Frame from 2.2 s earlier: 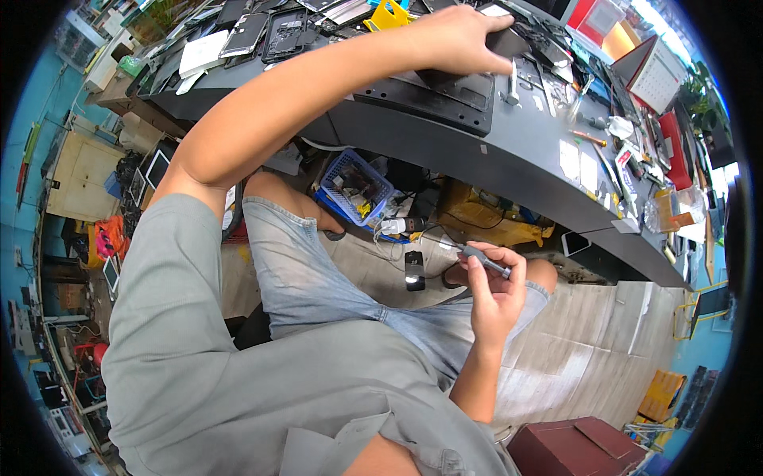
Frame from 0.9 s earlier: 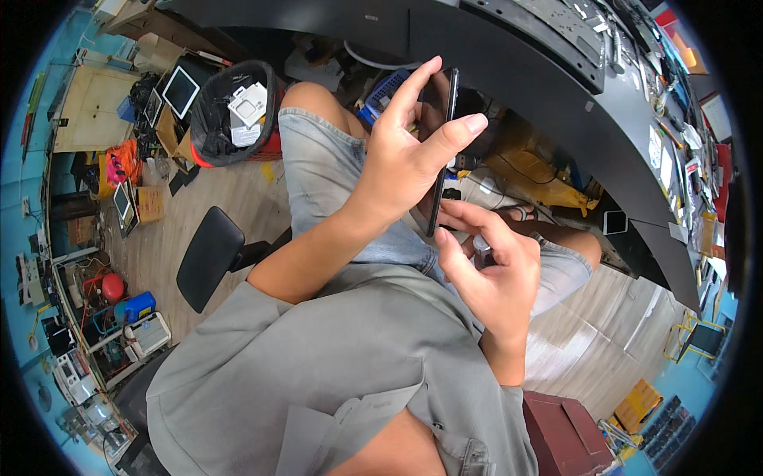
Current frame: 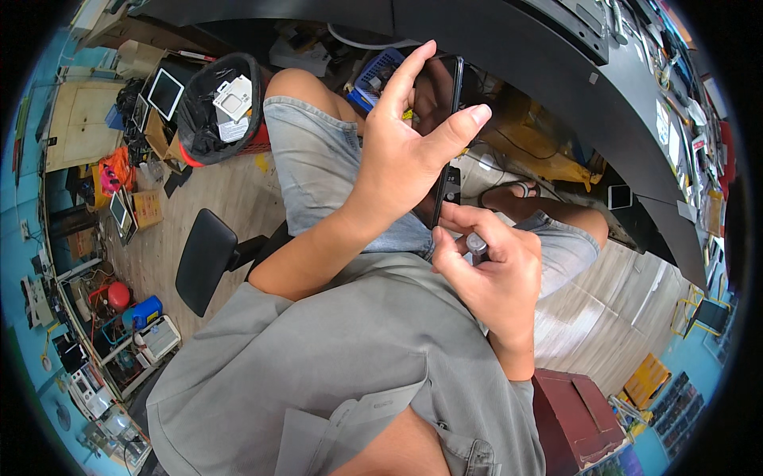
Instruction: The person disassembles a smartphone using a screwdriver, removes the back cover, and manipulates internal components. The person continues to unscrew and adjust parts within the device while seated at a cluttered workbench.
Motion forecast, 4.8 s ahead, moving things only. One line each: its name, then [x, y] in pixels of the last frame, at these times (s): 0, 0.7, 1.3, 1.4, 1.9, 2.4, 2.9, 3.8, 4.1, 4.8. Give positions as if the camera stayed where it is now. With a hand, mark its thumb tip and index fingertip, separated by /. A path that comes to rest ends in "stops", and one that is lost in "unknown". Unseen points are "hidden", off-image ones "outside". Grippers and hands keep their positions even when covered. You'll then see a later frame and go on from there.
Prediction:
black smartphone with open back: [444, 143] [429, 148] [424, 157] [424, 156] [421, 158] [402, 154] [392, 155] stops
small gray precision screwdriver: [477, 246] [458, 236] [451, 216] [462, 209] [461, 201] [445, 217] [434, 225] [416, 240] [413, 240] [400, 243]
left hand: [479, 115]/[433, 52] [466, 142]/[423, 69] [465, 156]/[423, 88] [466, 159]/[424, 88] [460, 159]/[417, 91] [429, 132]/[392, 87] [411, 123]/[384, 92] [404, 118]/[378, 99] [397, 115]/[387, 101] [389, 120]/[404, 122]
right hand: [438, 234]/[443, 212] [434, 230]/[437, 225] [433, 216]/[437, 220] [434, 214]/[440, 207] [433, 207]/[436, 205] [420, 221]/[424, 174] [418, 224]/[412, 178] [409, 227]/[410, 186] [406, 225]/[407, 179] [402, 240]/[395, 175]

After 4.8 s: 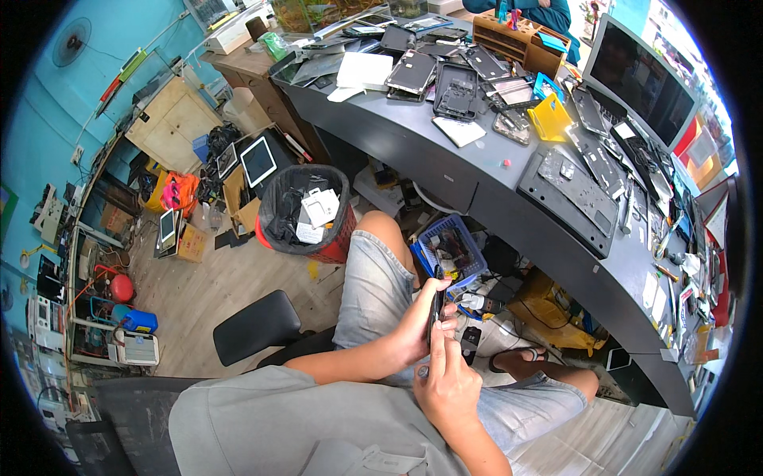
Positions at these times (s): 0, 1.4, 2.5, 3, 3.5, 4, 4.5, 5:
black smartphone with open back: [435, 309] [436, 317] [436, 304] [439, 304] [446, 298] [447, 309] [450, 317] [449, 322]
small gray precision screwdriver: [424, 374] hidden [447, 390] [454, 387] [476, 382] [469, 371] [464, 365] [461, 361]
left hand: [444, 281]/[453, 284] [446, 280]/[483, 285] [434, 265]/[475, 242] [439, 269]/[474, 247] [462, 300]/[457, 249] [472, 309]/[448, 250] [469, 316]/[454, 263] [469, 326]/[455, 277]
right hand: [425, 372]/[439, 324] [435, 378]/[422, 349] [431, 372]/[442, 347] [442, 368]/[449, 345] [458, 363]/[464, 339] [447, 365]/[453, 345] [446, 365]/[453, 342] [448, 359]/[453, 349]

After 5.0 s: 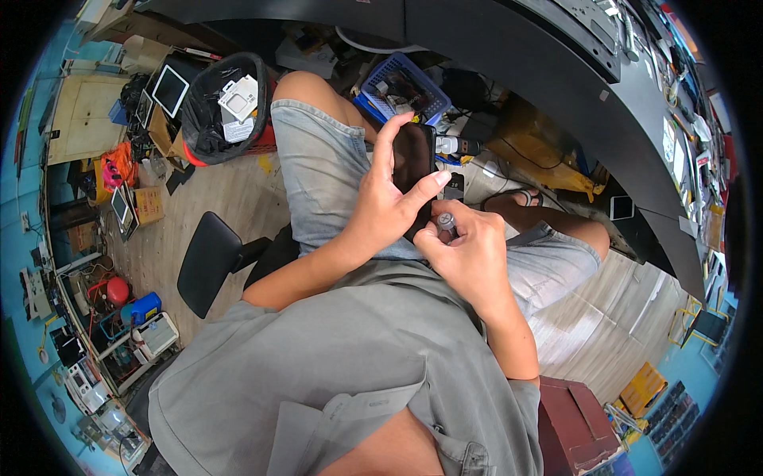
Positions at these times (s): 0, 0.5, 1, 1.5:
black smartphone with open back: [416, 178] [413, 175] [410, 174] [390, 161]
small gray precision screwdriver: [446, 226] [440, 220] [436, 227] [436, 252]
left hand: [444, 179]/[409, 120] [438, 174]/[401, 116] [428, 163]/[402, 114] [378, 123]/[397, 101]
right hand: [428, 227]/[432, 213] [425, 228]/[430, 208] [422, 232]/[425, 203] [402, 239]/[407, 210]

